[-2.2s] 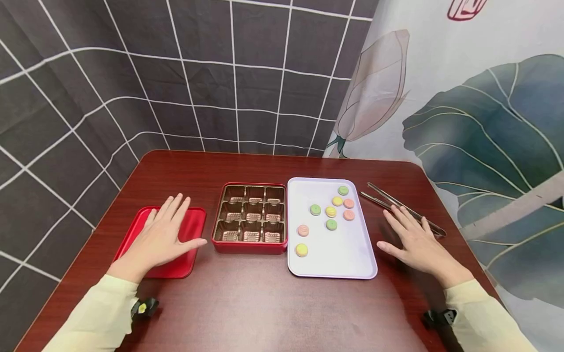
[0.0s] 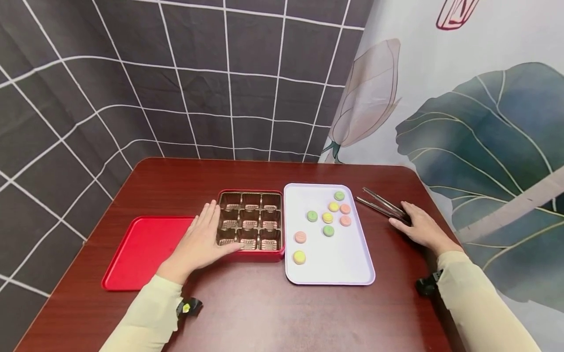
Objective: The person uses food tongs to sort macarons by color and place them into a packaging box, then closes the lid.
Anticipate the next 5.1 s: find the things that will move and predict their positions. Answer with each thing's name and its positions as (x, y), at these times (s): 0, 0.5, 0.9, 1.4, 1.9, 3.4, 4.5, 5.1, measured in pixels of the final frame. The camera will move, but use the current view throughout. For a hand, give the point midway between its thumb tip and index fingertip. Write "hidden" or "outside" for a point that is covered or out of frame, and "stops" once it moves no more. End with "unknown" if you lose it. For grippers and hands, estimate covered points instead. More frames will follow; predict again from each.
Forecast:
metal food tongs: (394, 212) (393, 212) (393, 212) (395, 206) (391, 205) (381, 202) (356, 207) (348, 221)
right hand: (402, 212) (406, 218) (407, 220) (408, 214) (402, 213) (395, 210) (377, 218) (371, 231)

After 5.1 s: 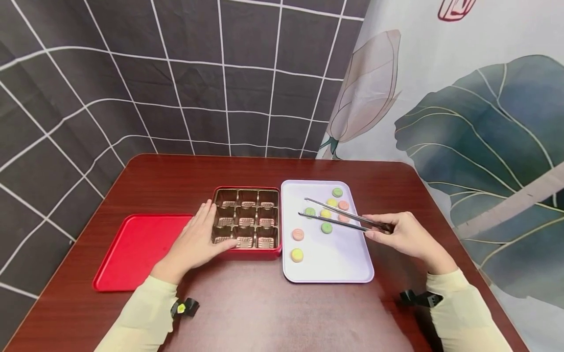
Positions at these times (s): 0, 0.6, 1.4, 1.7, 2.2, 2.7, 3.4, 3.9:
metal food tongs: (347, 219) (344, 233) (341, 240) (341, 241) (340, 240) (339, 240) (340, 241) (340, 233)
right hand: (370, 228) (369, 243) (365, 248) (364, 249) (362, 249) (362, 250) (362, 249) (362, 243)

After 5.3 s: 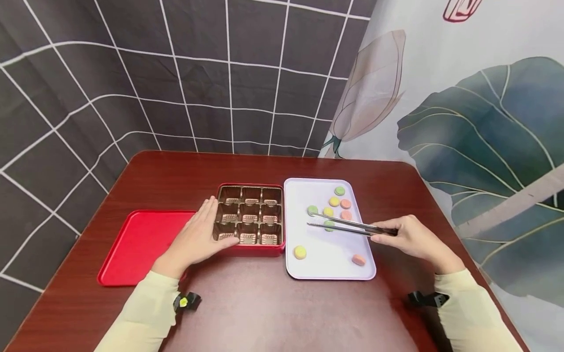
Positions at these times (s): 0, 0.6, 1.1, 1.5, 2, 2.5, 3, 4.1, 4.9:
metal food tongs: (353, 227) (379, 237) (404, 256) (414, 264) (416, 266) (415, 261) (401, 256) (397, 253) (351, 214)
pink macaron: (359, 260) (359, 260) (359, 260) (359, 260) (359, 260) (364, 256) (355, 251) (350, 246) (306, 213)
right hand: (375, 236) (405, 249) (432, 265) (442, 270) (445, 272) (441, 269) (427, 263) (423, 264) (374, 221)

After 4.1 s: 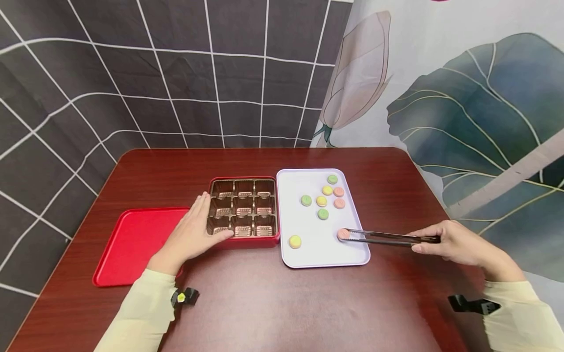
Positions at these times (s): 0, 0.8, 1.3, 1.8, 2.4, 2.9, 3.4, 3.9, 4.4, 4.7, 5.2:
metal food tongs: (390, 239) (344, 203) (318, 183) (303, 181) (296, 180) (292, 178) (288, 178) (297, 181) (306, 185) (307, 190) (314, 191)
pink macaron: (344, 234) (300, 204) (278, 185) (266, 186) (263, 189) (263, 190) (262, 193) stops
right hand: (416, 247) (367, 208) (341, 188) (327, 183) (316, 180) (312, 177) (309, 177) (318, 181) (329, 187) (331, 193) (340, 197)

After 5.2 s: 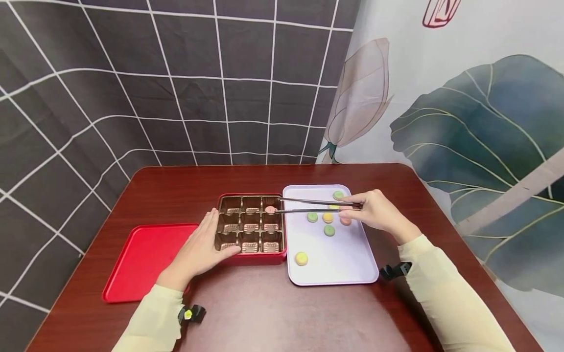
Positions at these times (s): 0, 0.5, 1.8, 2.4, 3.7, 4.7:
metal food tongs: (319, 205) (363, 206) (392, 223) (389, 227) (386, 226) (373, 218)
pink macaron: (345, 221) (345, 221) (345, 221) (345, 221) (344, 219) (329, 212)
right hand: (345, 211) (386, 215) (418, 234) (414, 236) (411, 235) (396, 226)

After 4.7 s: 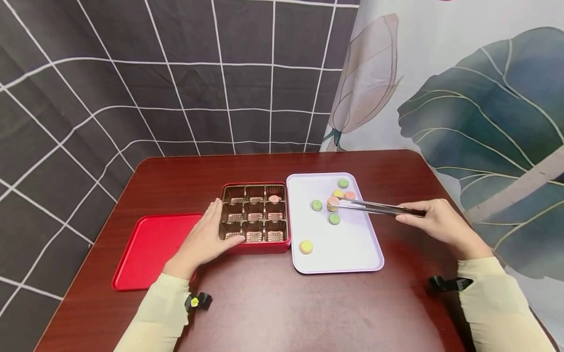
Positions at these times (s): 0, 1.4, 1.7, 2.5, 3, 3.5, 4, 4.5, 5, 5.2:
metal food tongs: (379, 207) (324, 205) (319, 205) (309, 203) (303, 201) (303, 200) (305, 201) (304, 200) (301, 199) (299, 200)
pink macaron: (333, 202) (280, 207) (277, 209) (273, 213) stops
right hand: (403, 216) (349, 207) (343, 208) (333, 206) (325, 203) (325, 201) (329, 201) (329, 200) (325, 196) (323, 196)

